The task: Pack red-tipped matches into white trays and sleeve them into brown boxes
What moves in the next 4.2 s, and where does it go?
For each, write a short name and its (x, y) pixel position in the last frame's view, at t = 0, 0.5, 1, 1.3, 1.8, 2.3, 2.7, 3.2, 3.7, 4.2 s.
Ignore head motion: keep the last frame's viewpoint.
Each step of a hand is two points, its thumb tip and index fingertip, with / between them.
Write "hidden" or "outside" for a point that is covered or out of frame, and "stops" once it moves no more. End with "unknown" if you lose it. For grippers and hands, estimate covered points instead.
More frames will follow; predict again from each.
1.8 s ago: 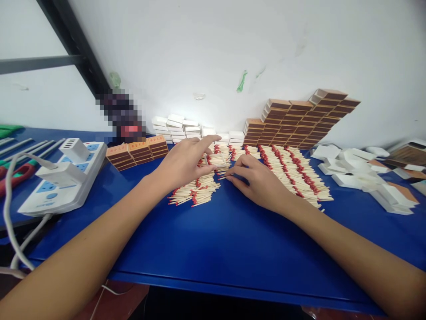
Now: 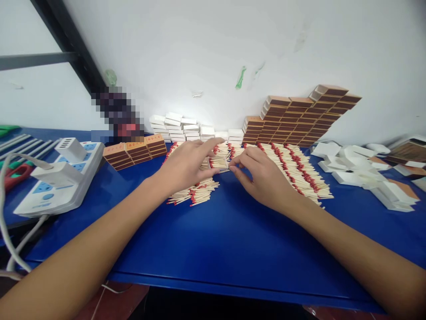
white matchbox tray: (218, 161) (217, 159) (225, 172) (224, 171) (216, 156) (216, 158) (216, 159) (216, 159) (216, 160) (226, 172)
left hand: (217, 171)/(224, 144) (212, 167)/(219, 140) (223, 178)/(232, 154) (223, 179)/(233, 153) (211, 164)/(217, 136) (212, 165)/(218, 138) (212, 166)/(218, 139) (212, 166)/(218, 139) (213, 168)/(218, 141) (225, 180)/(235, 155)
right hand: (234, 168)/(229, 170) (229, 174)/(228, 178) (232, 168)/(231, 170) (232, 169)/(230, 172) (231, 171)/(220, 171) (230, 174)/(225, 176) (228, 174)/(228, 178) (227, 176)/(226, 178) (229, 175)/(229, 180) (232, 171)/(230, 175)

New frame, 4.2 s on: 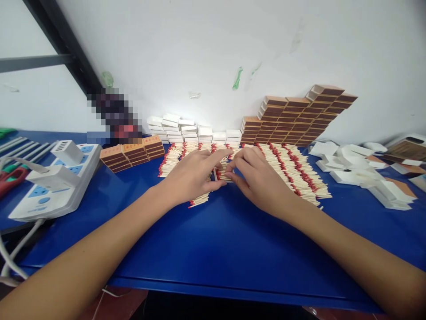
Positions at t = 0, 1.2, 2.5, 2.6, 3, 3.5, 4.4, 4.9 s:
white matchbox tray: (224, 173) (229, 187) stops
left hand: (223, 181)/(233, 155) (231, 194)/(238, 170) stops
right hand: (230, 172)/(228, 175) (237, 186)/(236, 189) (240, 192)/(233, 194) (240, 192)/(233, 196) (242, 194)/(237, 199) (243, 193)/(230, 193) (241, 191)/(224, 188) (240, 191)/(224, 186)

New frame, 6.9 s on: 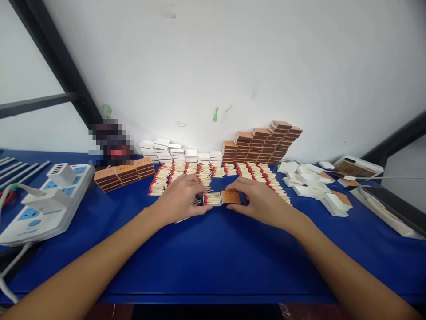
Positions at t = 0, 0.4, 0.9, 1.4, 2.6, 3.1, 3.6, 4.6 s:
brown matchbox sleeve: (230, 197) (232, 198) (230, 197) (217, 199) (167, 161) (134, 166) (104, 171) hidden
left hand: (209, 207)/(206, 195) (210, 206)/(208, 195) (211, 208)/(209, 194) (215, 219)/(213, 190) (166, 167)/(160, 156) unknown
right hand: (231, 205)/(226, 195) (230, 206)/(225, 194) (228, 204)/(224, 193) (221, 207)/(211, 193) (232, 198)/(220, 188) (231, 200)/(221, 194) stops

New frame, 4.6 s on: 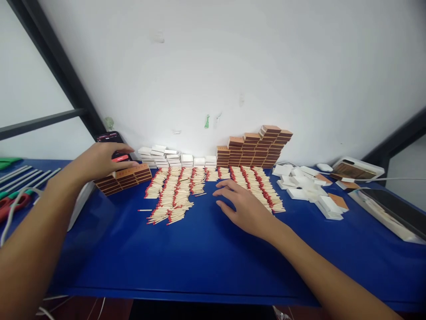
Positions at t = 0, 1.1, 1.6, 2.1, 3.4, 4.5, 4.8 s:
white matchbox tray: (173, 157) (188, 173) (214, 220) (221, 245) (217, 233) (217, 234) (212, 223)
right hand: (221, 201)/(214, 197) (230, 188)/(224, 188) (208, 194)/(206, 194) (202, 194)/(205, 198) (198, 192)/(200, 196) (201, 192)/(199, 195) (202, 192)/(204, 196)

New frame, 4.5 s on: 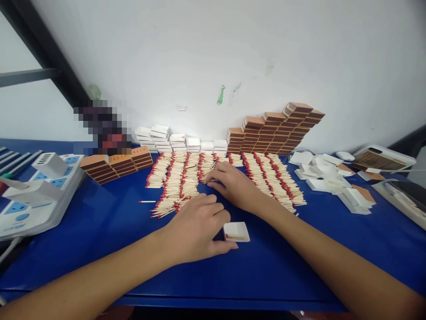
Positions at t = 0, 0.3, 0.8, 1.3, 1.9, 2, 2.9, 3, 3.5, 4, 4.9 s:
white matchbox tray: (236, 232) (229, 218) (222, 209) (222, 208) (214, 197) (214, 198) (224, 211) (221, 205) (214, 196) (226, 217) (213, 194)
left hand: (237, 245)/(223, 225) (230, 230)/(218, 214) (222, 219)/(212, 205) (219, 218)/(211, 206) (211, 205)/(202, 199) (211, 206)/(203, 199) (219, 222)/(210, 211) (215, 215)/(207, 206) (209, 204)/(202, 196) (220, 228)/(211, 216) (209, 204)/(202, 196)
right hand: (210, 181)/(207, 185) (212, 181)/(214, 186) (214, 183)/(217, 188) (212, 184)/(214, 187) (216, 193)/(218, 197) (215, 192)/(216, 195) (211, 181)/(214, 184) (214, 179)/(217, 182) (217, 190)/(218, 195) (211, 181)/(205, 182) (219, 179)/(219, 184)

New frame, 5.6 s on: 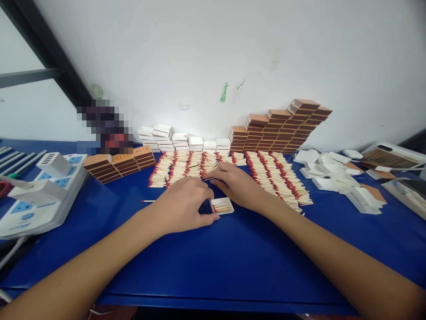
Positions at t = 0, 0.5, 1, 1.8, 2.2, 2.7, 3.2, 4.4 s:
white matchbox tray: (222, 206) (218, 201) (215, 192) (218, 198) (219, 200) (221, 204) (218, 197) (221, 206)
few red-tipped matches: hidden hidden hidden (221, 178) (229, 181) (228, 181) (226, 185) (221, 207)
left hand: (217, 216)/(208, 206) (214, 209)/(205, 201) (210, 200)/(204, 191) (213, 207)/(207, 196) (214, 209)/(208, 198) (216, 214)/(210, 203) (214, 206)/(207, 197) (216, 215)/(211, 205)
right hand: (213, 180)/(206, 181) (214, 179)/(216, 182) (217, 182)/(218, 185) (225, 178)/(228, 182) (234, 181)/(239, 186) (231, 181)/(235, 184) (227, 186)/(232, 190) (232, 180)/(234, 182)

